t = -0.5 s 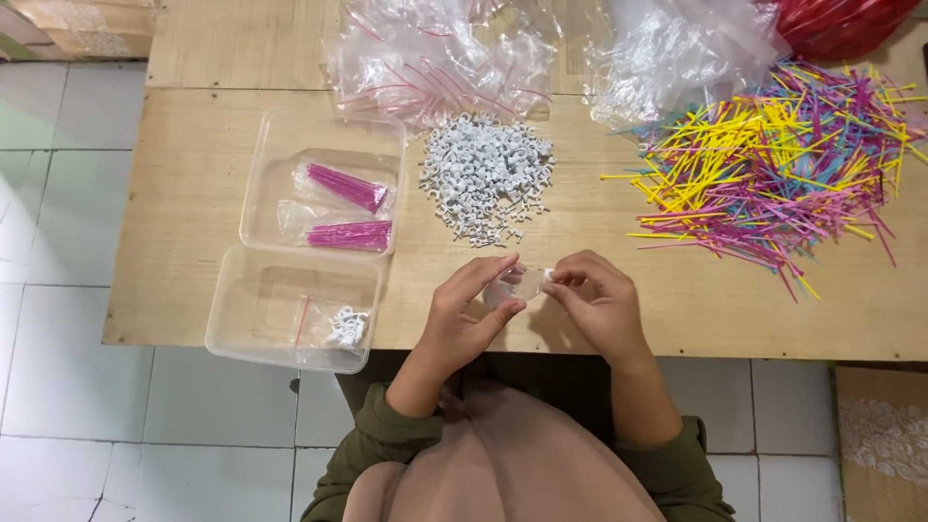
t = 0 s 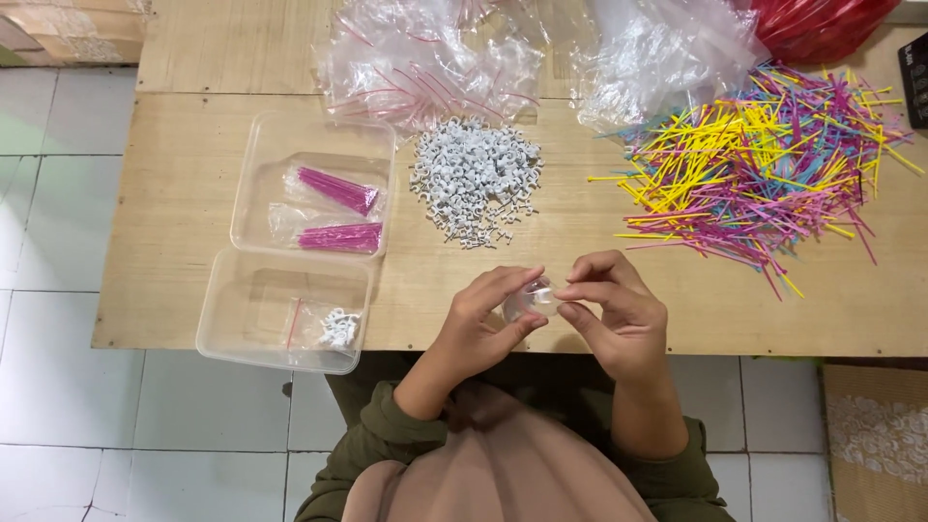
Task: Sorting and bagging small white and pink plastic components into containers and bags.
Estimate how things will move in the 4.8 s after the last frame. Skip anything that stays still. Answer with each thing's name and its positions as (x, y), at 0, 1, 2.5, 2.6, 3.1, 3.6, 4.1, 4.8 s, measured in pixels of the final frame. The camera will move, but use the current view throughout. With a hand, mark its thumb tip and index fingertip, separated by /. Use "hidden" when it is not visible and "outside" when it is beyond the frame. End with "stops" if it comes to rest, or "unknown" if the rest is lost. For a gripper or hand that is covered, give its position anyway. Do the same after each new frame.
small clear zip bag: (531, 300) (491, 296) (479, 290) (481, 288) (491, 284) (529, 299) (495, 294) (502, 288)
left hand: (548, 317)/(541, 269) (504, 307)/(491, 262) (494, 303)/(484, 258) (494, 301)/(484, 256) (506, 293)/(496, 248) (550, 310)/(544, 262) (507, 303)/(497, 260) (517, 298)/(508, 256)
right hand: (558, 303)/(561, 294) (508, 284)/(506, 278) (501, 298)/(505, 301) (506, 294)/(508, 295) (541, 283)/(532, 265) (554, 293)/(562, 277) (506, 303)/(511, 287) (567, 269)/(569, 265)

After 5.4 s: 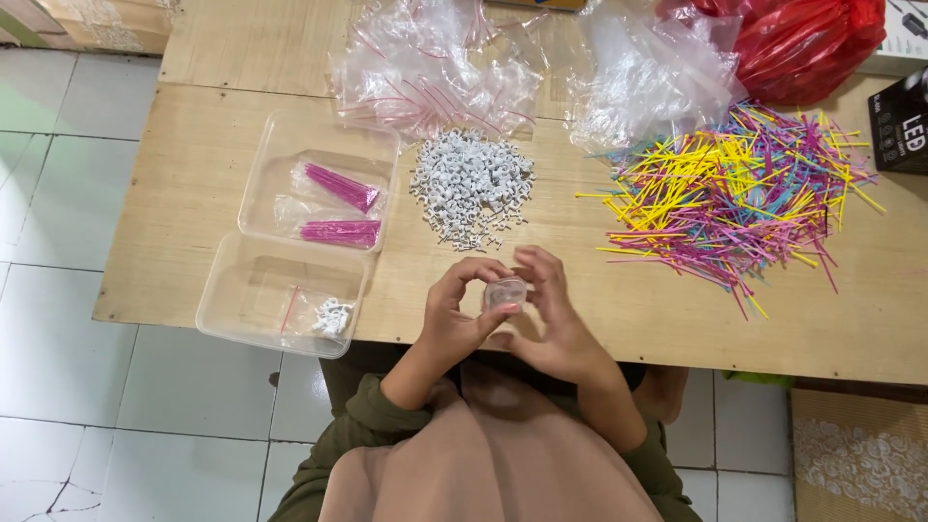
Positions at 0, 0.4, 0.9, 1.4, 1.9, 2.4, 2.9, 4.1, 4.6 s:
small clear zip bag: (503, 296) (522, 289) (522, 303) (523, 304) (519, 299) (532, 281) (523, 283) (293, 305) (299, 302)
left hand: (518, 306)/(497, 278) (503, 284)/(500, 271) (528, 297)/(528, 288) (522, 289)/(519, 289) (519, 288)/(516, 287) (535, 314)/(530, 287) (525, 298)/(521, 287) (266, 297)/(245, 285) (301, 302)/(295, 288)
right hand: (492, 337)/(515, 255) (509, 305)/(519, 283) (525, 291)/(531, 288) (528, 293)/(532, 296) (522, 287)/(524, 287) (530, 321)/(565, 263) (523, 303)/(534, 284) (313, 295)/(317, 280) (332, 303)/(309, 290)

